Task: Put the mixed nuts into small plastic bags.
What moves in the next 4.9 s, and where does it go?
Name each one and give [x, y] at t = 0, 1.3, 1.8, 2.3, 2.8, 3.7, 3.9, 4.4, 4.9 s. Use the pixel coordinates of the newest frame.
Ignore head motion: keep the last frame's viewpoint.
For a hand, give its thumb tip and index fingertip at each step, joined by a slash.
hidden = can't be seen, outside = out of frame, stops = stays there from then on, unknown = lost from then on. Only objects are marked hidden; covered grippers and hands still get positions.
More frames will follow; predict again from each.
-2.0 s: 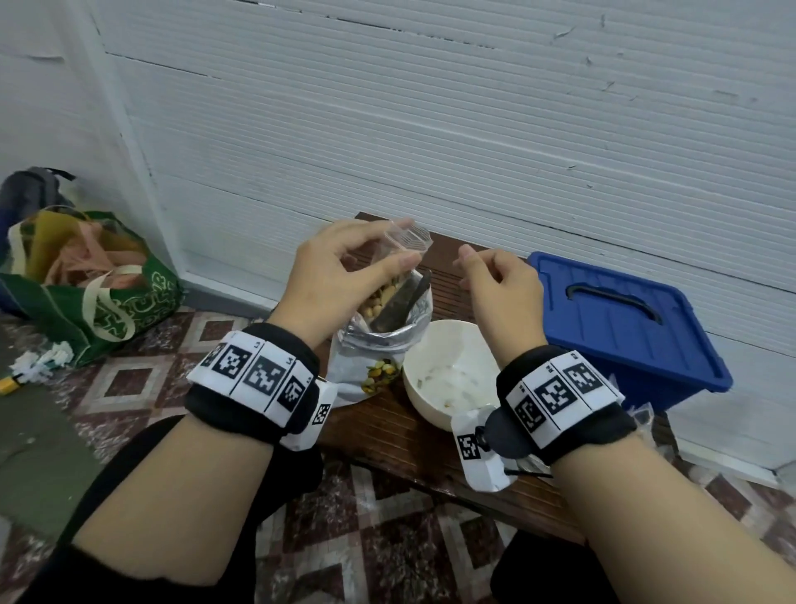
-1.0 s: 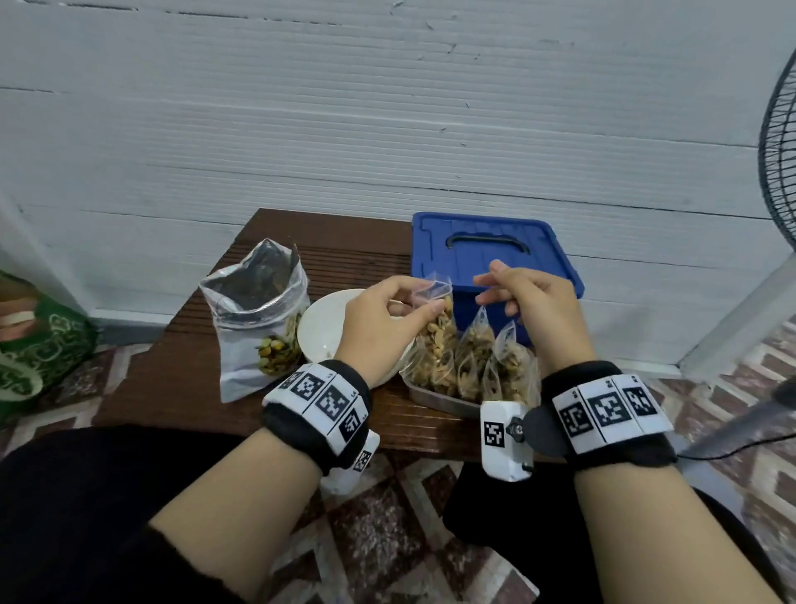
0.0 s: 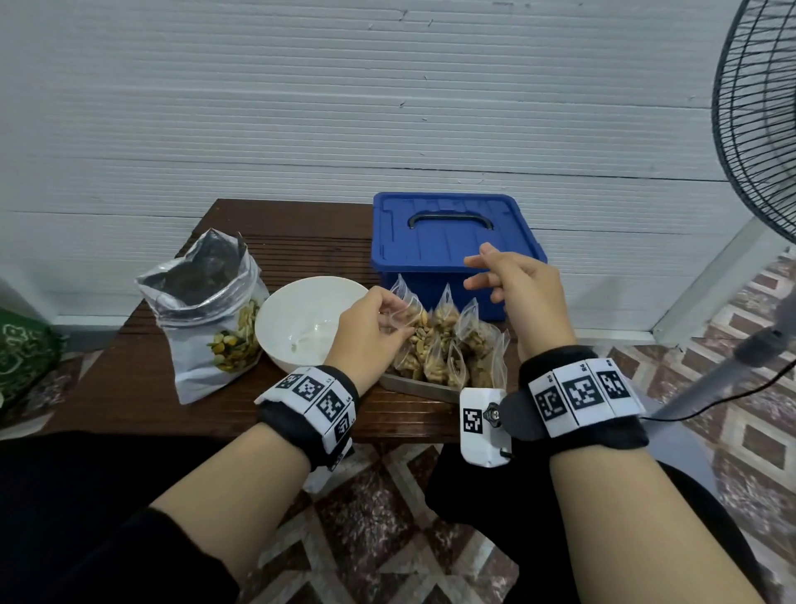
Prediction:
small clear zip bag: hidden hidden [338, 332] [369, 273] [392, 278] [396, 279] [400, 288] [388, 279] [344, 260]
left hand: [415, 330]/[406, 312] [351, 349]/[343, 318] [334, 298]/[336, 300] [354, 256]/[350, 256] [366, 266]/[353, 242] [417, 314]/[390, 228] [427, 324]/[422, 251] [423, 298]/[412, 259] [382, 281]/[368, 235]
right hand: [484, 245]/[462, 263] [431, 257]/[418, 272] [430, 249]/[414, 266] [403, 262]/[402, 264] [416, 269]/[413, 275] [414, 281]/[426, 260] [405, 285]/[417, 263] [413, 274]/[420, 264] [406, 237]/[409, 234]

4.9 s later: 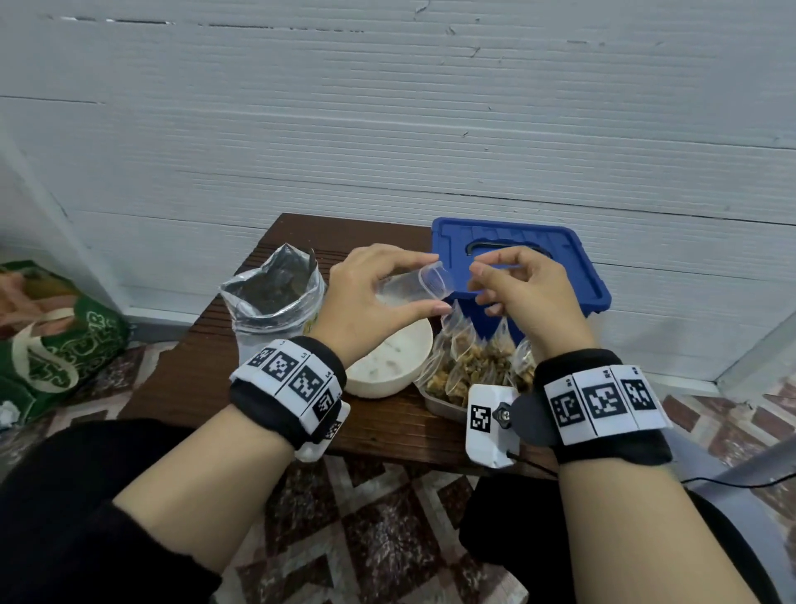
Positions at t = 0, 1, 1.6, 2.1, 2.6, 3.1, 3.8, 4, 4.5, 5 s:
small clear zip bag: [413, 285] [219, 247] [242, 262] [242, 262] [222, 261] [248, 271] [223, 251] stops
metal spoon: [311, 264] [302, 266] [292, 281] [303, 282] [331, 268] [327, 255] [313, 217] [292, 253] [285, 287] [316, 272]
left hand: [450, 309]/[437, 263] [249, 250]/[232, 231] [269, 271]/[264, 250] [272, 272]/[266, 248] [255, 279]/[252, 246] [281, 296]/[285, 257] [253, 258]/[247, 250] [256, 262]/[250, 260] [264, 266]/[256, 264] [255, 264]/[249, 259]
right hand: [474, 267]/[477, 265] [302, 264]/[308, 243] [300, 274]/[305, 279] [315, 258]/[313, 270] [390, 224]/[389, 239] [385, 215]/[385, 228] [380, 186]/[376, 194] [330, 217]/[326, 228] [284, 277]/[291, 291] [366, 232]/[363, 248]

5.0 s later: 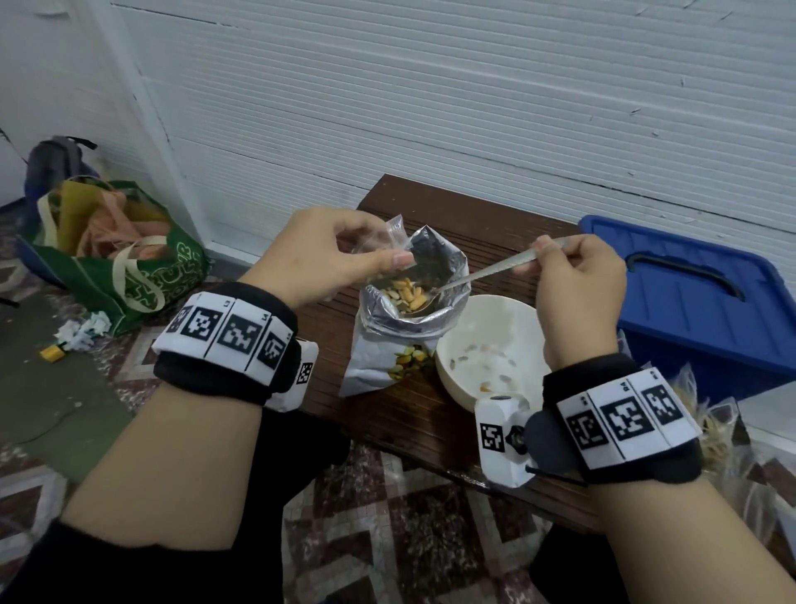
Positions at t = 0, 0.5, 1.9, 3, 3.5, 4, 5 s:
small clear zip bag: [382, 240] [384, 258] [384, 242] [389, 247] [406, 267] [409, 270] [405, 228]
metal spoon: [473, 275] [510, 248] [426, 300] [503, 265] [504, 253] [493, 254] [510, 197]
left hand: [416, 258]/[404, 247] [416, 284]/[413, 255] [420, 253]/[409, 247] [423, 269]/[409, 256] [443, 302]/[433, 262] [442, 307]/[433, 248] [426, 254]/[408, 234]
right hand: [545, 237]/[540, 257] [610, 212]/[619, 235] [427, 289]/[436, 302] [598, 219]/[601, 241] [588, 213]/[593, 235] [574, 215]/[574, 239] [610, 172]/[609, 180]

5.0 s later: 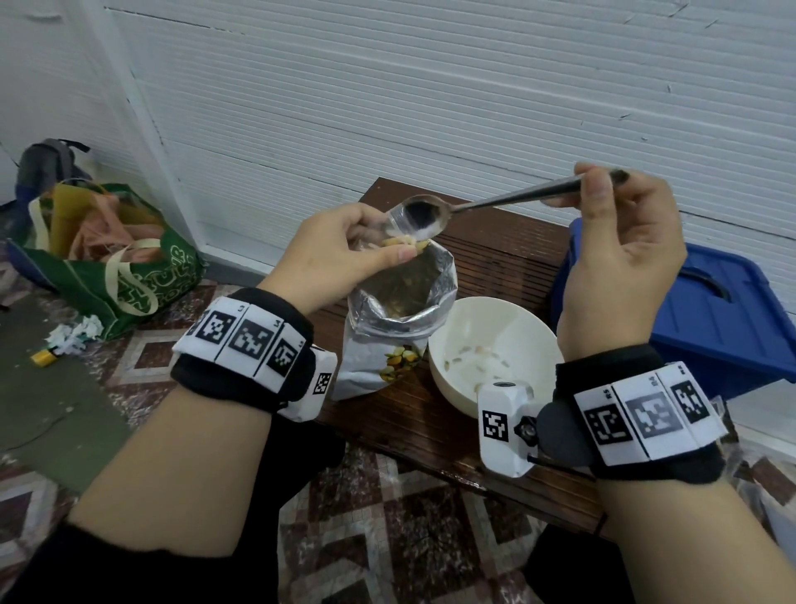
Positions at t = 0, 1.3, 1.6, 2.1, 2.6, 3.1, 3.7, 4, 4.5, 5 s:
small clear zip bag: [398, 230] [417, 226] [509, 261] [651, 365] [673, 348] [728, 451] [704, 463] [702, 459] [698, 461] [689, 454]
metal spoon: [500, 201] [449, 263] stops
left hand: [418, 256]/[401, 237] [447, 208]/[441, 172] [533, 241]/[524, 209] [665, 360]/[647, 331] [672, 329]/[682, 306] [736, 449]/[755, 423] [709, 492]/[726, 455] [706, 487]/[721, 445] [706, 512]/[723, 438] [694, 494]/[709, 424]
right hand: [596, 176]/[595, 184] [502, 229]/[492, 245] [586, 234]/[565, 252] [778, 337]/[749, 346] outside outside outside outside outside outside

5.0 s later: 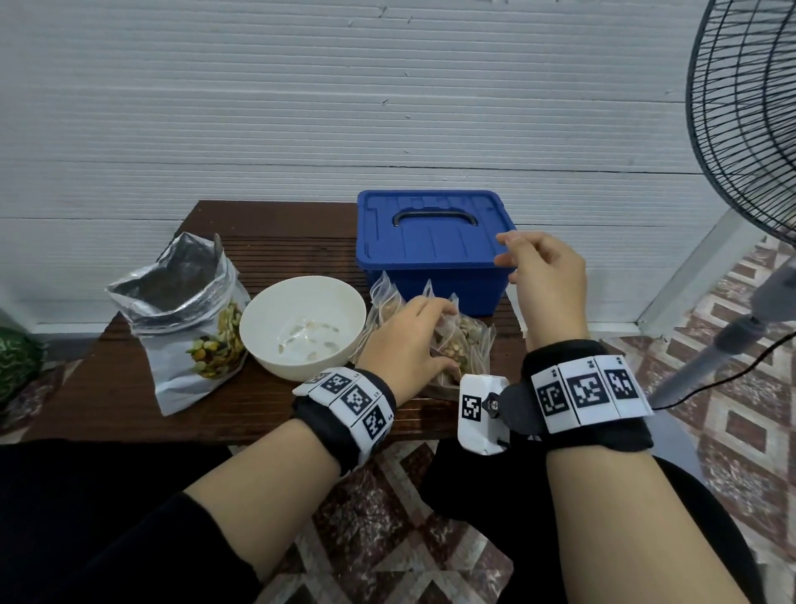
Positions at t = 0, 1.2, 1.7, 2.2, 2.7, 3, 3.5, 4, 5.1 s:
small clear zip bag: hidden hidden [323, 331] [325, 290] [335, 280] [343, 282] [327, 280] [320, 285] [97, 241]
left hand: [459, 366]/[455, 312] [336, 351]/[322, 319] [313, 318]/[318, 320] [321, 271]/[318, 275] [351, 291]/[352, 253] [360, 317]/[351, 251] [352, 299]/[340, 255] [343, 303]/[335, 260] [130, 249]/[108, 211]
right hand: [511, 237]/[497, 240] [433, 213]/[419, 222] [400, 227]/[388, 235] [362, 251]/[356, 259] [351, 263]/[346, 261] [356, 275]/[343, 265] [341, 266]/[351, 249] [337, 274]/[350, 247] [206, 237]/[217, 226]

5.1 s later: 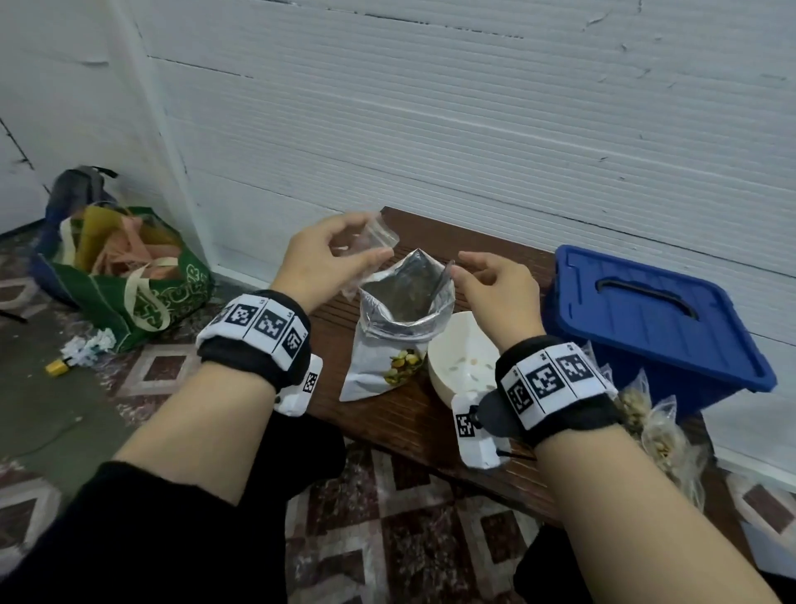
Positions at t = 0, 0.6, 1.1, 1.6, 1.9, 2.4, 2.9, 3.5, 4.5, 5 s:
small clear zip bag: [369, 244] [382, 272] [381, 269] [365, 260] [378, 272] [396, 276] [396, 270] [381, 244] [374, 245] [371, 258]
metal spoon: [442, 280] [431, 299] [436, 300] [465, 274] [484, 254] [479, 257] [451, 240] [493, 213] [451, 282] [491, 246]
left hand: [395, 259]/[383, 220] [407, 297]/[405, 256] [407, 293]/[402, 247] [390, 284]/[386, 243] [399, 296]/[397, 257] [419, 307]/[418, 266] [428, 290]/[421, 265] [398, 256]/[391, 252] [393, 256]/[393, 247] [395, 278]/[389, 251]
right hand: [451, 265]/[455, 254] [434, 281]/[432, 291] [461, 269]/[460, 288] [526, 235]/[515, 257] [550, 217]/[535, 238] [527, 224]/[515, 244] [496, 206]/[487, 224] [575, 176]/[568, 184] [496, 246]/[487, 265] [561, 208]/[551, 228]

